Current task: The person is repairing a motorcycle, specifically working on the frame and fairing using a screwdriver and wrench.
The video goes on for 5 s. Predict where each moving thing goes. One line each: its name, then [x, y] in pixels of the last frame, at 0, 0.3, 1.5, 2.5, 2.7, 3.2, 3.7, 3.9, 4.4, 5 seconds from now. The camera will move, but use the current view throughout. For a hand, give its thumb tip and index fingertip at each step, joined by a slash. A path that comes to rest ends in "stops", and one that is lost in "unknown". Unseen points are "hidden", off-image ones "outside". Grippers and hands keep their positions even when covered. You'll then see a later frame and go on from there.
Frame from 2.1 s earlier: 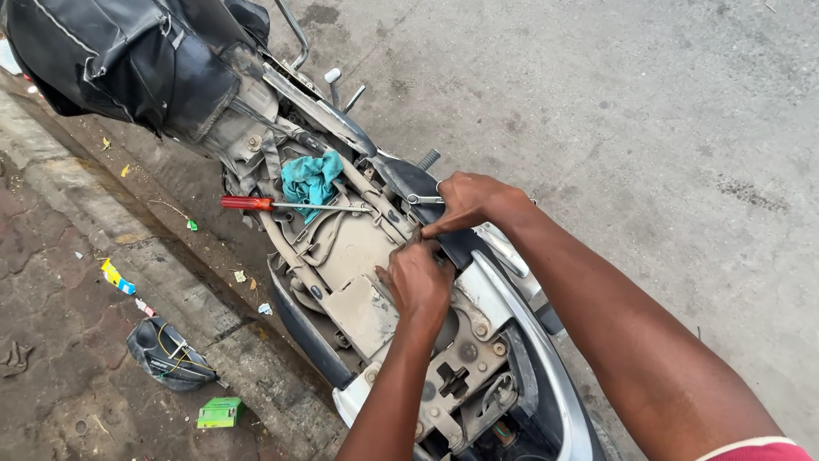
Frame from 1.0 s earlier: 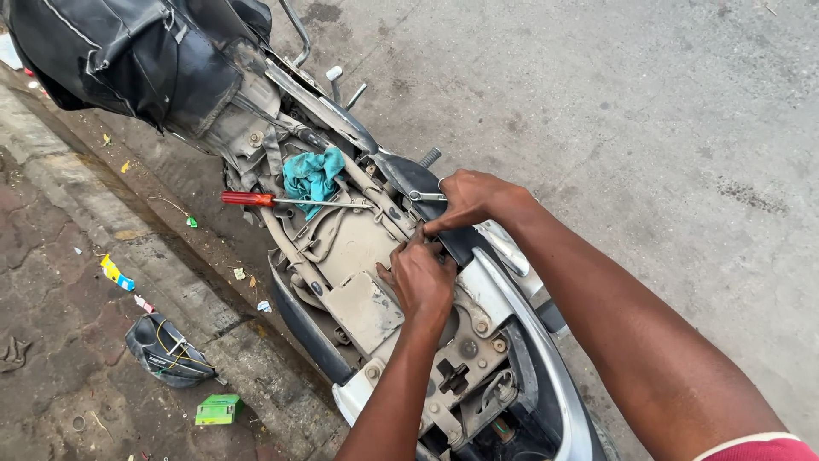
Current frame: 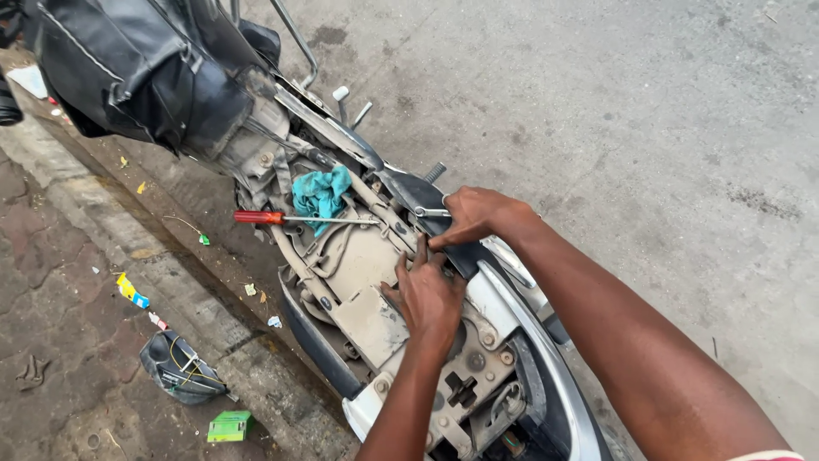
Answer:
small steel wrench: [440, 213] [441, 210] [442, 210] [440, 214] [441, 212] [522, 191] [343, 258] [330, 220] [394, 151] [448, 183]
left hand: [458, 284]/[446, 260] [456, 275]/[442, 259] [455, 283]/[448, 261] [455, 286]/[453, 275] [454, 282]/[446, 266] [354, 296]/[358, 293] [351, 247]/[376, 266] [339, 215]/[347, 244] [399, 215]/[386, 160] [409, 198]/[446, 170]
right hand: [434, 249]/[462, 225] [433, 249]/[465, 224] [433, 247]/[460, 220] [434, 252]/[460, 221] [434, 253]/[461, 223] [474, 213]/[510, 212] [365, 278]/[394, 279] [413, 276]/[431, 280] [414, 243]/[442, 244] [429, 212]/[440, 236]

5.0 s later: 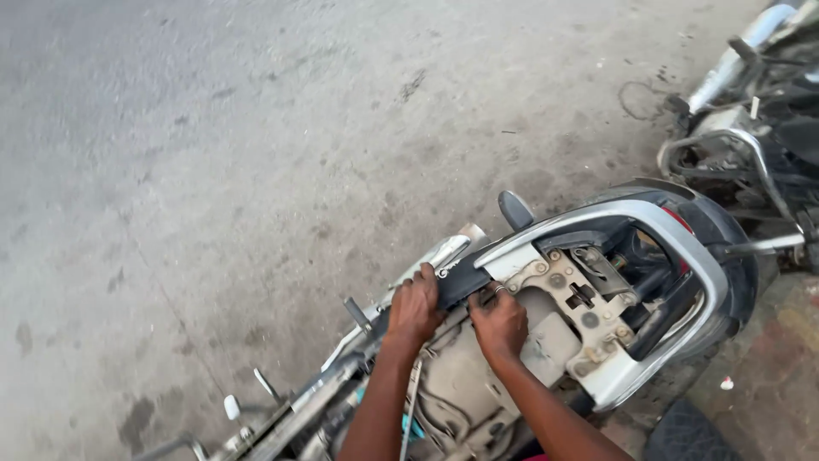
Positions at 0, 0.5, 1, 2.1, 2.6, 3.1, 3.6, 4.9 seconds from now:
small steel wrench: [438, 275] [425, 267] [421, 260] stops
left hand: [444, 316]/[426, 275] [435, 309]/[416, 270] [430, 310]/[410, 266] [430, 312]/[410, 266] [428, 312]/[409, 269] [431, 313]/[411, 270] stops
right hand: [469, 293]/[487, 288] [454, 296]/[483, 280] [453, 294]/[477, 281] [449, 296]/[470, 283] [447, 297]/[470, 281] [453, 296]/[473, 283] [456, 295]/[472, 285] [452, 300]/[469, 289]

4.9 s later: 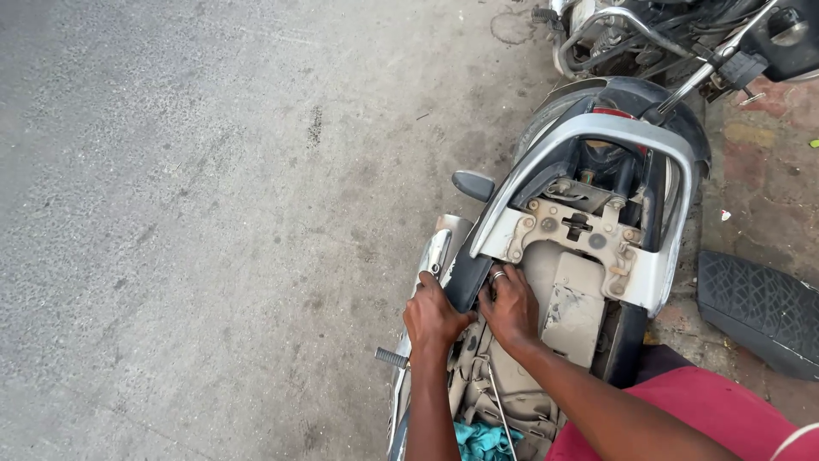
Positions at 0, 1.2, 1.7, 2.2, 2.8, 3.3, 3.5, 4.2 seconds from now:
small steel wrench: [434, 270] [440, 282] [440, 272] [437, 271] [436, 273] [437, 275] [438, 276] [445, 322]
left hand: [477, 319]/[430, 287] [474, 324]/[432, 289] [480, 324]/[435, 286] [479, 325]/[433, 287] [480, 326]/[432, 286] [481, 327]/[429, 285] [482, 327]/[432, 286] [464, 309]/[448, 322]
right hand: [484, 293]/[492, 273] [482, 294]/[495, 268] [486, 291]/[496, 268] [488, 291]/[497, 269] [487, 292]/[498, 269] [489, 291]/[498, 271] [490, 289]/[497, 272] [519, 365]/[514, 360]

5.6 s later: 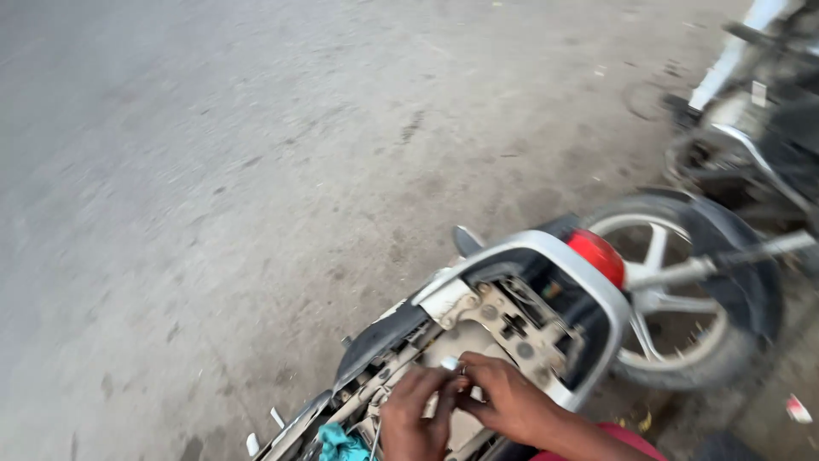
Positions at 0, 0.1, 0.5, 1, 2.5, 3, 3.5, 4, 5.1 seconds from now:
small steel wrench: [450, 366] [469, 351] [481, 313] [491, 305] [459, 325] [444, 330] [484, 301] [453, 332] [468, 343]
left hand: [454, 379]/[447, 368] [449, 363]/[440, 356] [450, 344]/[427, 324] [433, 330]/[413, 307] [443, 344]/[441, 323] [439, 335]/[429, 312] [436, 345]/[419, 317] [431, 346]/[419, 322] [432, 349]/[422, 324]
right hand: [454, 400]/[458, 384] [462, 370]/[469, 359] [471, 322]/[467, 313] [478, 315]/[468, 306] [451, 340]/[451, 326] [456, 337]/[436, 325] [464, 313]/[464, 311] [440, 337]/[437, 332] [452, 346]/[448, 342]

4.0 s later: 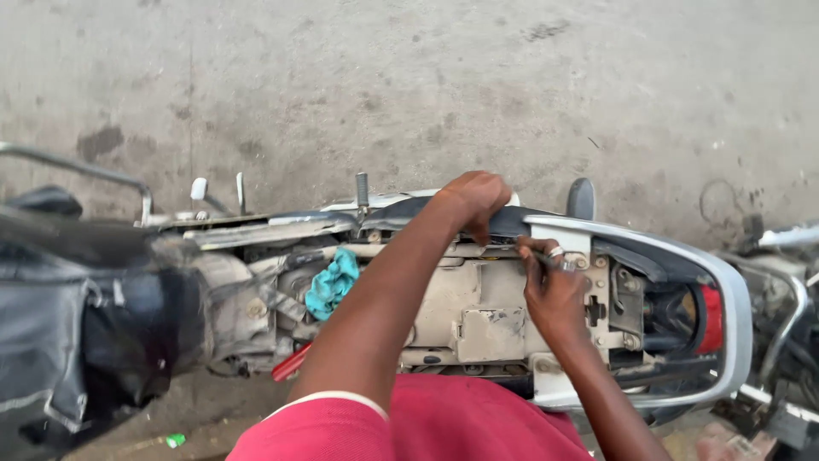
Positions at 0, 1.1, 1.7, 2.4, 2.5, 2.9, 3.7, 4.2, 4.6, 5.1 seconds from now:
small steel wrench: [545, 259] [549, 278] [544, 251] [561, 263] [551, 257] [523, 262] hidden hidden hidden hidden
left hand: [480, 245]/[487, 217] [478, 248]/[489, 221] [475, 246]/[483, 220] [474, 249]/[483, 219] [483, 248]/[492, 213] [496, 264]/[510, 234] [492, 225]/[465, 187] [484, 217]/[508, 165] [484, 203]/[507, 156] [474, 197]/[500, 144]
right hand: [528, 251]/[527, 245] [529, 267]/[526, 260] [519, 249]/[520, 244] [547, 260]/[541, 259] [535, 260]/[532, 264] [513, 260]/[532, 256] [491, 241]/[498, 225] [517, 220]/[520, 227] [507, 208]/[528, 219] [497, 202]/[523, 208]

